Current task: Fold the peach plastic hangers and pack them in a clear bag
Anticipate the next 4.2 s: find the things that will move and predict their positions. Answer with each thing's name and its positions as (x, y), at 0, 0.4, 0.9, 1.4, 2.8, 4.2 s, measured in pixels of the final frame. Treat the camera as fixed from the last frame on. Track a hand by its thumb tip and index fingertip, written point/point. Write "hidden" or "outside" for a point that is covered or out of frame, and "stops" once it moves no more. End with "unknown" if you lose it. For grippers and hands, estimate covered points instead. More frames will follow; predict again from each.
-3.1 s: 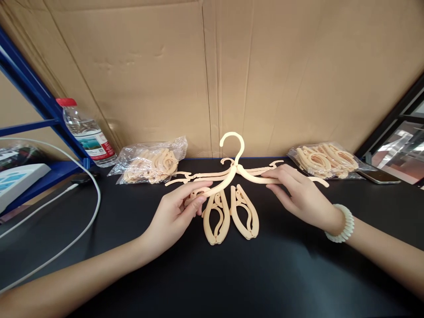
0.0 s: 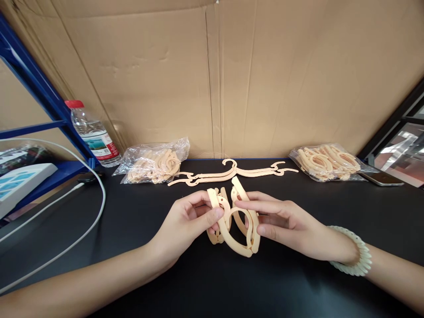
peach folding plastic hanger: (237, 223) (245, 226) (246, 229) (246, 233) (266, 203) (264, 204)
peach folding plastic hanger: (216, 226) (216, 226) (216, 226) (216, 226) (216, 226) (215, 210)
peach folding plastic hanger: (245, 216) (245, 216) (245, 216) (245, 216) (245, 216) (240, 209)
left hand: (226, 210)/(222, 211) (233, 220)/(227, 220) (235, 217)/(232, 223) (236, 216)/(232, 222) (229, 235)/(237, 212) (227, 254)/(242, 222)
right hand: (257, 229)/(235, 204) (255, 215)/(239, 207) (251, 224)/(238, 214) (256, 215)/(239, 209) (261, 193)/(251, 191) (256, 234)/(246, 194)

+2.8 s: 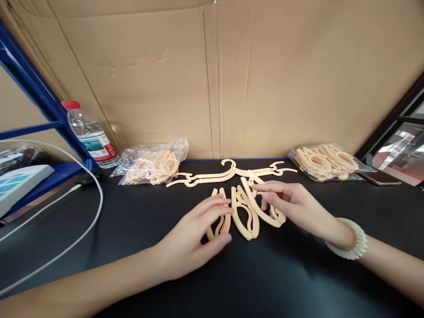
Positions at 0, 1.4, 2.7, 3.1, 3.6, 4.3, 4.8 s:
peach folding plastic hanger: (233, 172) (233, 172) (237, 175) (241, 167) (254, 149) (253, 160) (241, 170)
left hand: (229, 236)/(236, 213) (227, 256)/(241, 223) (219, 219)/(226, 205) (218, 216)/(225, 203) (210, 201)/(213, 191) (198, 188)/(189, 170) (209, 200)/(207, 177)
right hand: (260, 193)/(250, 192) (255, 235)/(245, 195) (264, 179)/(260, 181) (267, 176)/(267, 179) (280, 167)/(275, 163) (283, 176)/(275, 174) (277, 185)/(266, 181)

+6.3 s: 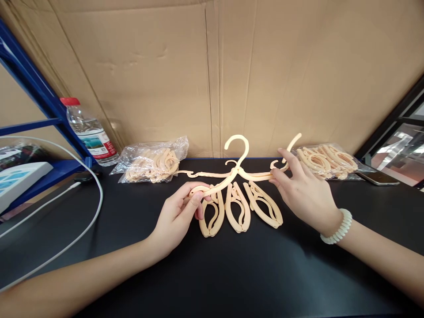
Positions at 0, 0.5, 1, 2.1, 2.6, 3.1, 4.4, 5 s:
peach folding plastic hanger: (237, 168) (231, 166) (235, 172) (235, 215) (237, 223) (237, 226) (192, 206) (193, 207)
left hand: (204, 191)/(209, 191) (203, 188)/(207, 189) (197, 179)/(195, 187) (231, 213)/(232, 206) (232, 213)/(232, 211) (232, 216)/(231, 219) (202, 187)/(198, 197) (199, 196)/(197, 190)
right hand: (273, 177)/(277, 178) (274, 181)/(264, 166) (279, 178)/(273, 168) (254, 228)/(233, 208) (257, 237)/(235, 210) (261, 262)/(234, 213) (264, 209)/(249, 185) (262, 213)/(244, 198)

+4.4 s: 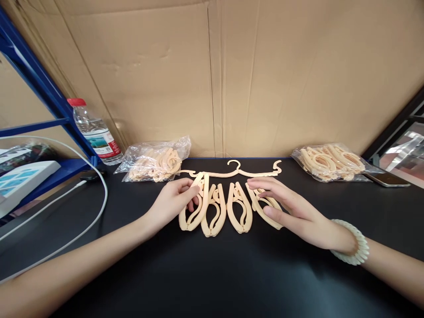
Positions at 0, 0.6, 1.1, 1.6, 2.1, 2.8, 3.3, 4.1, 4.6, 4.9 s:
peach folding plastic hanger: (267, 208) (267, 208) (268, 202) (270, 196) (274, 200) stops
peach folding plastic hanger: (238, 171) (238, 171) (238, 171) (238, 171) (238, 171) (242, 171) (244, 164) (254, 147) (237, 168) (239, 169)
peach folding plastic hanger: (214, 211) (214, 211) (216, 214) (226, 205) stops
peach folding plastic hanger: (240, 208) (240, 208) (243, 207) (249, 200) stops
left hand: (203, 187)/(199, 196) (201, 195)/(199, 190) (217, 243)/(230, 202) (234, 230)/(236, 197) (208, 193)/(214, 195) (206, 190)/(211, 196) (206, 191)/(211, 199) (204, 185)/(199, 168) (210, 191)/(212, 181) (209, 191)/(215, 183)
right hand: (266, 209)/(251, 185) (264, 213)/(245, 198) (253, 244)/(233, 210) (254, 238)/(237, 202) (273, 178)/(261, 168) (269, 178)/(264, 179) (273, 172)/(272, 175) (292, 163)/(286, 162) (282, 172)/(276, 172) (283, 172)/(277, 172)

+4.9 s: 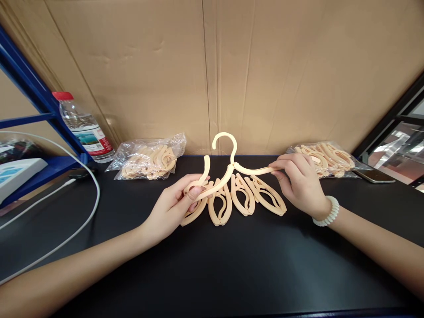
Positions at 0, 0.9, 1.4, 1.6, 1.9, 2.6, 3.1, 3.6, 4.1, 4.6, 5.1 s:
peach folding plastic hanger: (233, 165) (225, 159) (223, 162) (223, 162) (222, 162) (230, 187) (230, 215) (232, 216) (235, 230) (233, 222) (281, 185)
left hand: (203, 188)/(210, 180) (202, 190)/(203, 181) (200, 186)/(198, 181) (201, 188)/(200, 183) (200, 187)/(201, 184) (197, 182)/(190, 189) (215, 201)/(216, 206) (221, 211)/(218, 219) (228, 214)/(222, 220) (228, 211)/(225, 218) (220, 229)/(232, 212)
right hand: (277, 169)/(271, 169) (280, 167)/(273, 165) (274, 174)/(261, 170) (273, 174)/(261, 167) (269, 177)/(265, 164) (278, 167)/(277, 161) (259, 213)/(247, 205) (256, 230)/(233, 205) (255, 248)/(229, 233) (252, 250)/(224, 225) (278, 181)/(265, 180)

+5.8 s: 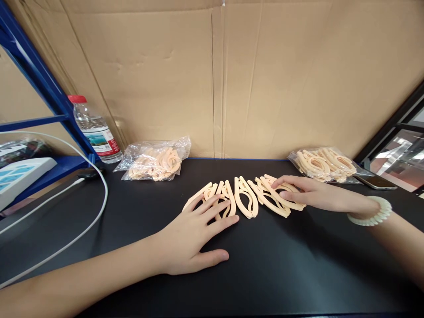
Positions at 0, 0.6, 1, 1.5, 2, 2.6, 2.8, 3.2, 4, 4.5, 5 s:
peach folding plastic hanger: (271, 199) (267, 195) (266, 188) (271, 185) stops
peach folding plastic hanger: (197, 199) (202, 197) (204, 189) stops
peach folding plastic hanger: (286, 193) (282, 191) (278, 184) (280, 180) (272, 175) (254, 197) (245, 216) (246, 222) (236, 214) stops
peach folding plastic hanger: (225, 203) (225, 202) (225, 192) (225, 185) stops
peach folding plastic hanger: (246, 198) (246, 197) (246, 188) (247, 181) stops
left hand: (226, 255)/(240, 219) (225, 246)/(236, 213) (226, 224)/(234, 198) (222, 209)/(229, 190) (222, 208)/(229, 191) (239, 213)/(237, 199) (246, 219)/(238, 221) (247, 220)/(243, 220) (234, 205)/(234, 211) (235, 207)/(232, 210) (233, 204)/(227, 210)
right hand: (279, 194)/(271, 190) (258, 222)/(247, 191) (253, 204)/(244, 183) (264, 178)/(271, 165) (261, 182)/(266, 178) (254, 191)/(253, 190) (240, 213)/(243, 215) (239, 215)/(239, 212) (244, 207)/(242, 213) (242, 210)/(242, 214) (247, 200)/(249, 213)

